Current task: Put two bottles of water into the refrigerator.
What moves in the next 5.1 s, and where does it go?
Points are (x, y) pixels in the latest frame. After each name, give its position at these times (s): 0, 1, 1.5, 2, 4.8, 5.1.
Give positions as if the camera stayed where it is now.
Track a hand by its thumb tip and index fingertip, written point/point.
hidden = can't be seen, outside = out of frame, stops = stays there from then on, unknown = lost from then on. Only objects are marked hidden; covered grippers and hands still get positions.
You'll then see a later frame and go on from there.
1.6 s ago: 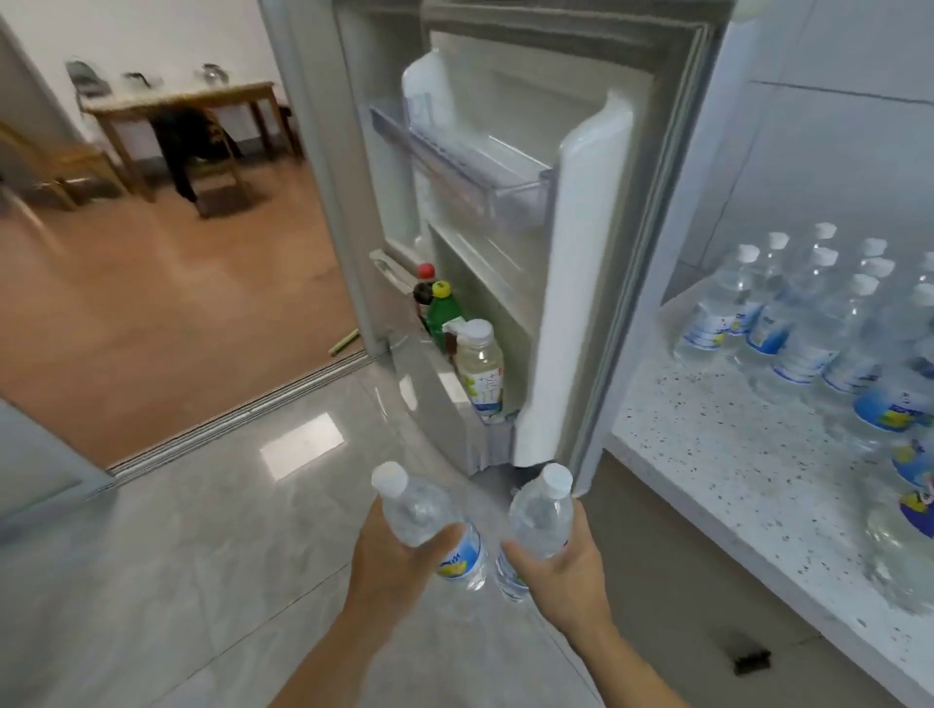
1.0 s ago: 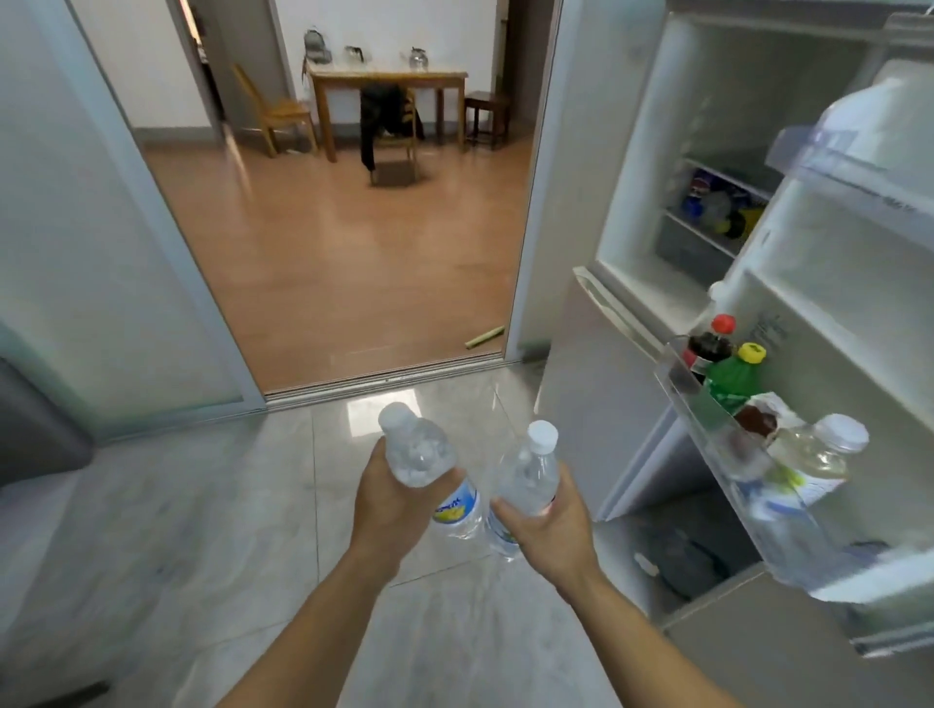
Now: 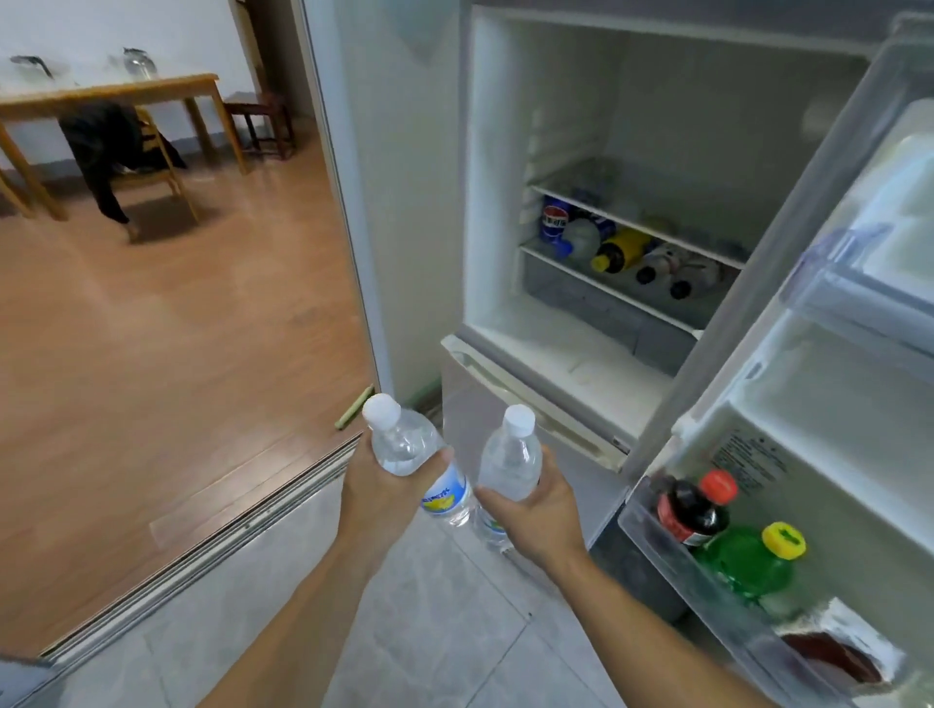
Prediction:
clear water bottle with white cap: (417, 457) (491, 271) (511, 274) (507, 284) (581, 143) (575, 151)
clear water bottle with white cap: (508, 470) (550, 274) (556, 274) (537, 265) (587, 132) (569, 129)
left hand: (446, 453)/(411, 426) (509, 257)/(491, 242) (530, 266)/(514, 245) (526, 254)/(511, 254) (557, 167)/(561, 160) (528, 195)/(537, 175)
right hand: (475, 492)/(510, 450) (540, 305)/(575, 295) (544, 302)/(580, 299) (562, 263)/(589, 295) (585, 177)/(615, 161) (577, 188)/(593, 171)

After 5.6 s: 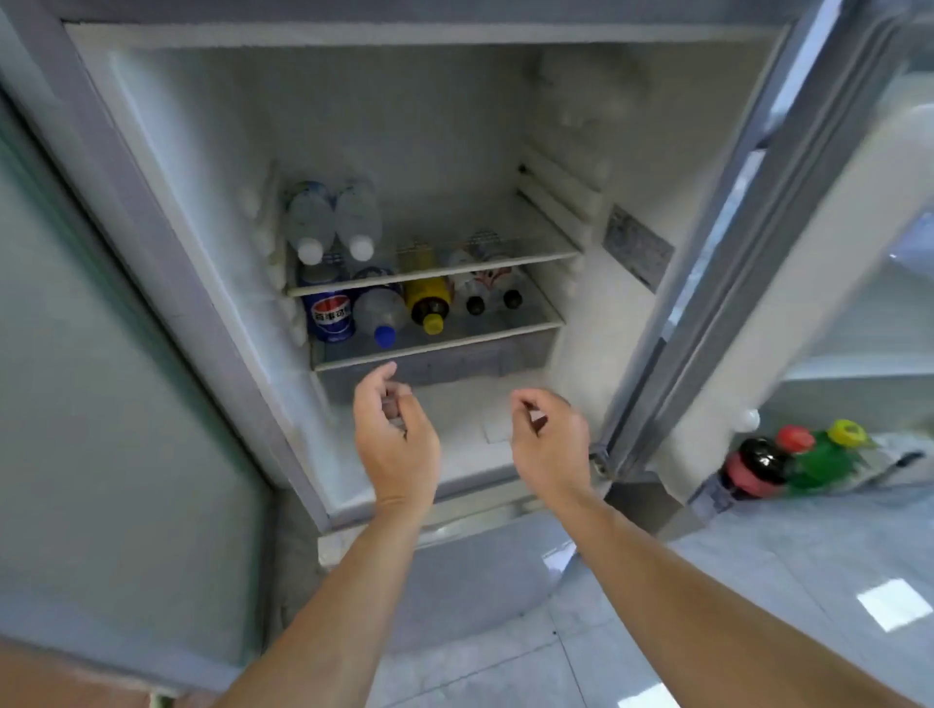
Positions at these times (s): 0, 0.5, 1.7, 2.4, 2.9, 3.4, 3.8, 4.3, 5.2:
clear water bottle with white cap: (309, 222) (309, 222) (309, 222) (303, 212) (311, 181) (328, 198) (306, 158) (299, 151) hidden
clear water bottle with white cap: (358, 217) (358, 217) (358, 217) (346, 202) (369, 167) (374, 163) (362, 145) (353, 138) hidden
left hand: (399, 392)/(394, 365) (788, 674)/(804, 654) (428, 450)/(429, 424) (326, 253)/(312, 246) (325, 180)/(301, 183) (299, 106)/(286, 107) (348, 179)/(290, 157) (339, 191)/(299, 182) (325, 171)/(323, 176)
right hand: (520, 406)/(511, 399) outside (564, 482)/(561, 464) (358, 254)/(358, 219) (379, 166)/(381, 172) (362, 110)/(371, 129) (333, 159)/(349, 139) (335, 185)/(353, 169) (393, 171)/(388, 176)

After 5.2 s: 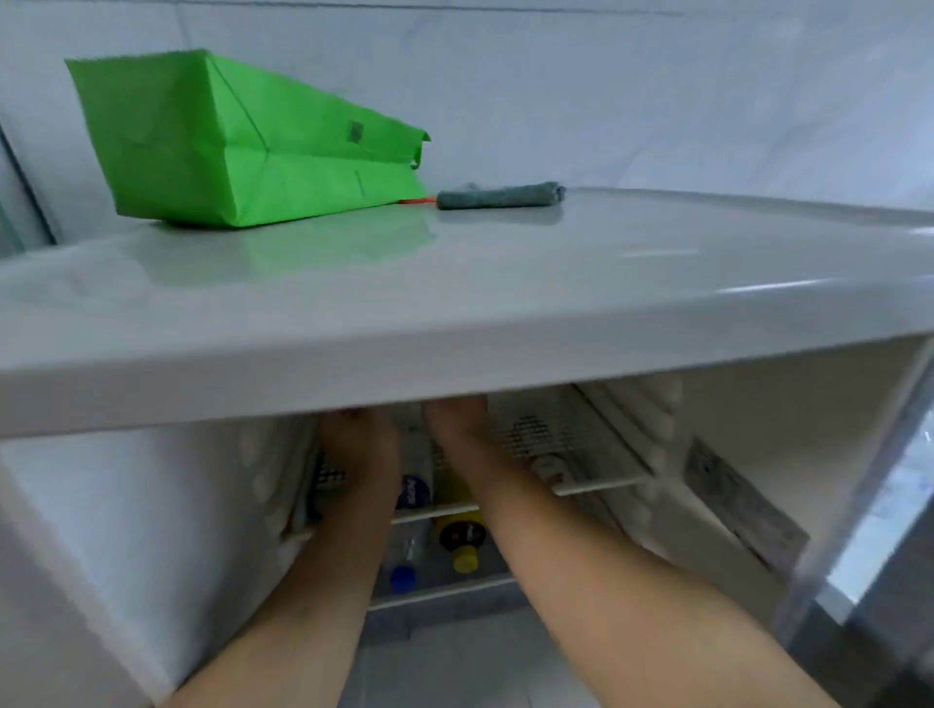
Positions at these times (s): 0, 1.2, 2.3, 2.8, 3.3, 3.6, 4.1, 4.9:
clear water bottle with white cap: hidden hidden hidden hidden (910, 471) (910, 471) (910, 471) (890, 462)
clear water bottle with white cap: hidden hidden hidden hidden (921, 446) (921, 446) (921, 446) outside
left hand: (351, 392)/(350, 391) outside outside outside outside outside outside (933, 420)/(905, 420)

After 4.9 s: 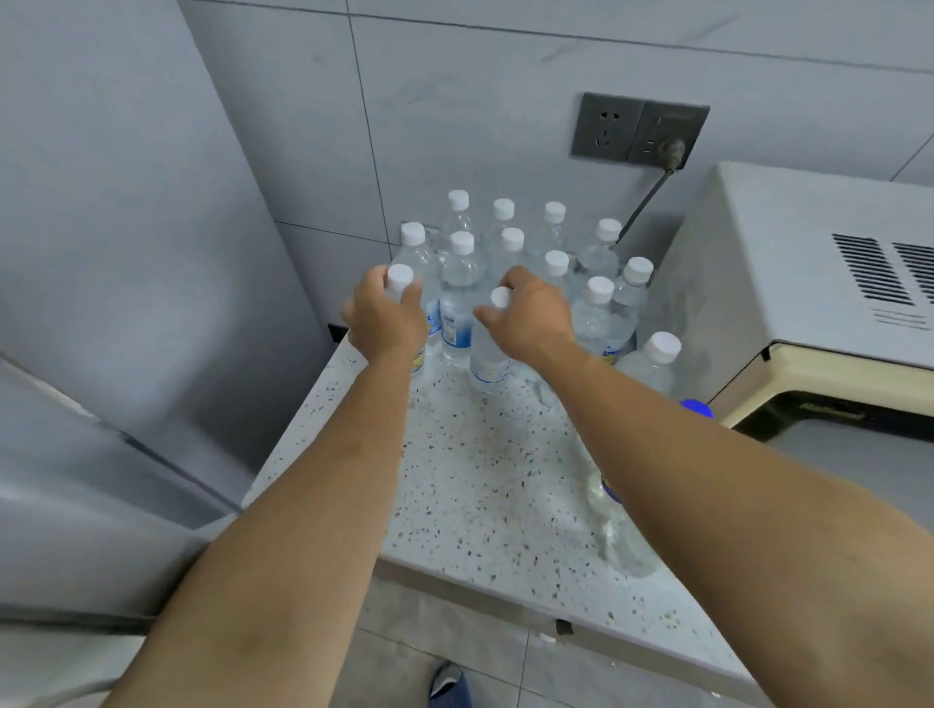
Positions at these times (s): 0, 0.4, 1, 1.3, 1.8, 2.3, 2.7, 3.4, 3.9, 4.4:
clear water bottle with white cap: (407, 321) (420, 402) (423, 473) (387, 634) outside outside outside outside outside outside
clear water bottle with white cap: (492, 343) (506, 424) (523, 469) (517, 559) outside outside outside outside outside outside
left hand: (410, 280)/(392, 272) (420, 357)/(410, 344) (470, 506)/(416, 457) (427, 666)/(392, 618) outside outside outside outside outside outside
right hand: (479, 305)/(504, 298) (501, 367)/(515, 363) (498, 503)/(540, 451) (496, 608)/(524, 559) outside outside outside outside outside outside

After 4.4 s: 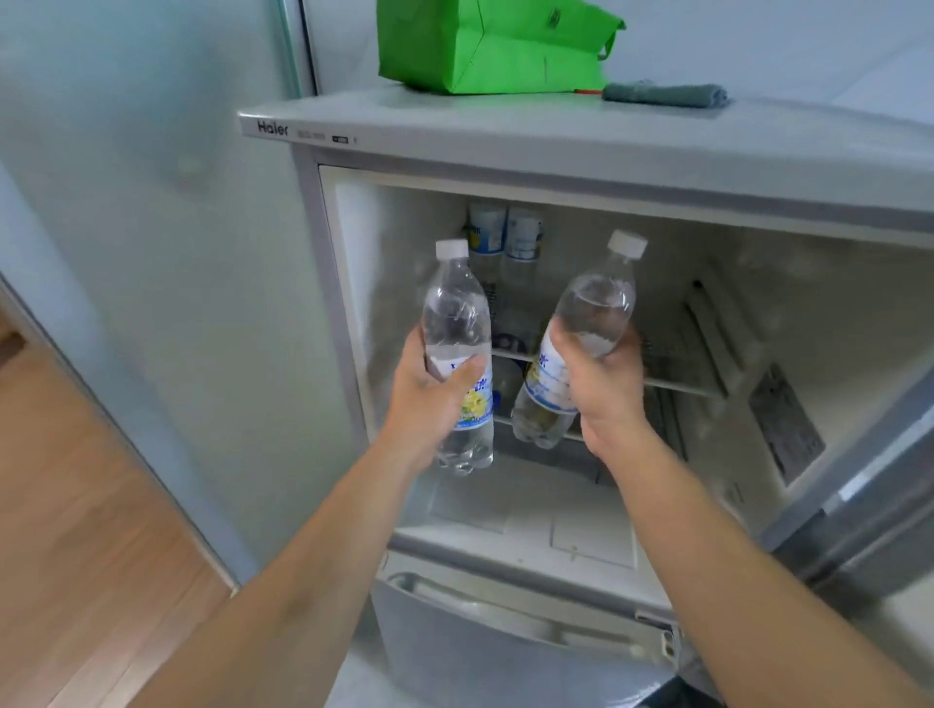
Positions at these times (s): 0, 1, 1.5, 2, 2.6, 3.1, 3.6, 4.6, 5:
clear water bottle with white cap: (458, 359) (474, 263) (479, 258) (486, 248) (561, 242) stops
clear water bottle with white cap: (578, 342) (549, 275) (535, 263) (578, 254) (620, 254) (605, 247) stops
left hand: (481, 361)/(454, 327) (495, 273)/(465, 236) (493, 289)/(468, 262) (509, 276)/(480, 257) (578, 274)/(545, 244) (574, 288)/(551, 264) (555, 288)/(552, 278) (535, 308)/(540, 306) (618, 449)/(650, 470)
right hand: (549, 325)/(575, 318) (520, 284)/(558, 265) (507, 287)/(540, 273) (550, 270)/(582, 261) (592, 273)/(616, 268) (575, 267)/(608, 263) (593, 291)/(609, 267) (590, 318)/(581, 319) (690, 497)/(675, 509)

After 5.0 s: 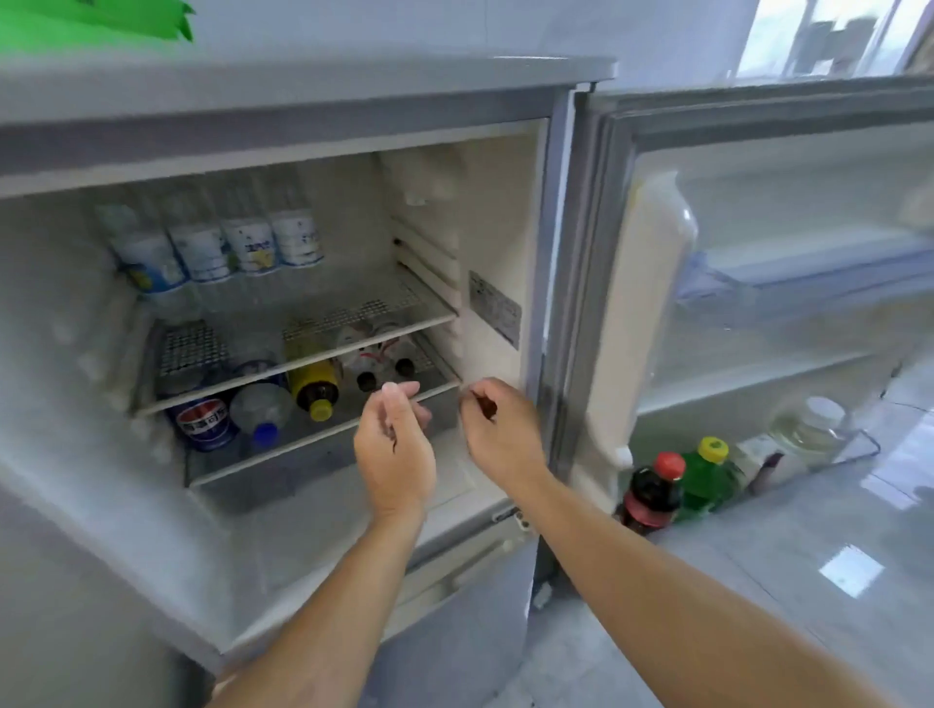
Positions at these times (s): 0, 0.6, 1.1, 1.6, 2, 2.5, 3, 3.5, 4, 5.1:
left hand: (386, 387)/(420, 389) (666, 640)/(676, 654) outside outside (868, 700)/outside (889, 571)/(888, 583) (889, 491)/(887, 509) (881, 462)/(888, 473) (794, 336)/(791, 341) (684, 241)/(674, 229)
right hand: (462, 394)/(457, 410) outside outside outside outside outside outside outside (824, 321)/(816, 324) (710, 233)/(689, 226)

